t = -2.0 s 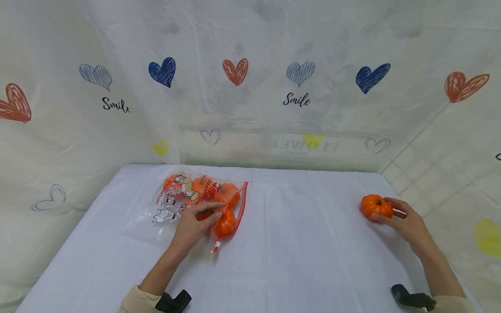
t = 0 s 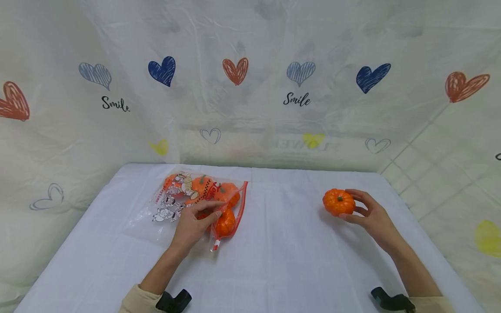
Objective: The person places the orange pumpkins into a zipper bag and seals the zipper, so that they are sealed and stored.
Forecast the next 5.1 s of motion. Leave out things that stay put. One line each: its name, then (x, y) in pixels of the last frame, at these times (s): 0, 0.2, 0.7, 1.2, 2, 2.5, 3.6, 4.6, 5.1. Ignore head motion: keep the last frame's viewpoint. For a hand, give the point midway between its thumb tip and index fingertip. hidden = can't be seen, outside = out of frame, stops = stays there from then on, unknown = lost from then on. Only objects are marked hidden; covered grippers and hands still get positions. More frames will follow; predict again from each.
small orange pumpkin: (338, 203) (331, 203) (314, 207) (297, 213) (267, 225) (257, 227) (235, 225) (228, 224) (229, 224)
right hand: (351, 202) (344, 202) (327, 207) (310, 213) (280, 226) (270, 227) (248, 224) stops

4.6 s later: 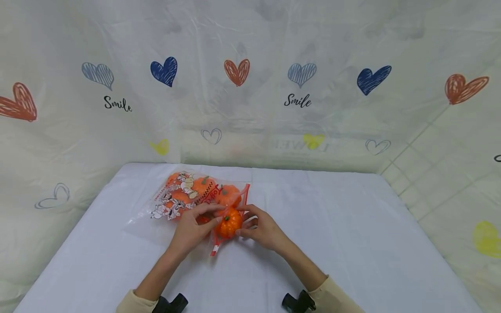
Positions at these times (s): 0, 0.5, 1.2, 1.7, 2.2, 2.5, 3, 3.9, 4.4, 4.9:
small orange pumpkin: (229, 223) (230, 224) (227, 224) (220, 219) (215, 216) (214, 216) stops
left hand: (230, 214) (222, 232) (216, 249) (212, 243) (210, 241) (208, 238) (206, 236) (200, 231) (200, 228) (200, 227)
right hand: (243, 222) (245, 222) (242, 227) (237, 224) (232, 223) (236, 219) (236, 204) (242, 191) (249, 189) (249, 192)

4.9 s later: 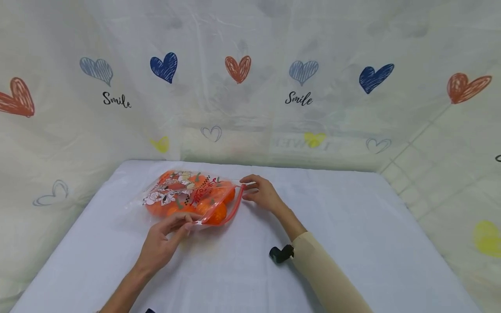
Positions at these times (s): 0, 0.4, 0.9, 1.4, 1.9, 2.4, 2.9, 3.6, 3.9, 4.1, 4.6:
small orange pumpkin: (213, 210) (212, 211) (212, 208) (224, 201) (237, 202) (248, 205) (254, 201) (255, 205) (256, 205) (254, 205) hidden
clear printed bag with red zipper: (188, 194) (186, 194) (191, 194) (212, 186) (231, 186) (241, 186) (247, 187) stops
left hand: (199, 225) (196, 222) (191, 218) (197, 204) (209, 199) (225, 204) (225, 204) (229, 203) (231, 202) stops
right hand: (248, 190) (246, 192) (251, 189) (271, 189) (286, 193) (296, 192) (306, 197) (295, 196) (272, 197) (257, 200) (239, 209)

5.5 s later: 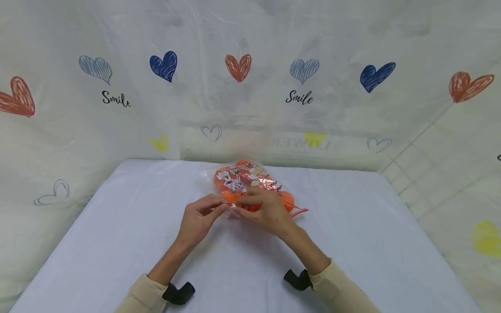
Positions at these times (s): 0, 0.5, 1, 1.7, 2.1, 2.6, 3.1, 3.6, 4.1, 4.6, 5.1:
left hand: (234, 206) (232, 203) (231, 203) (226, 201) (222, 199) (220, 198) (219, 197) (216, 195) (213, 195) (212, 197) (212, 200)
right hand: (241, 210) (247, 208) (253, 210) (266, 211) (274, 209) (283, 209) (289, 207) (293, 207) (298, 207) (305, 206) (306, 208)

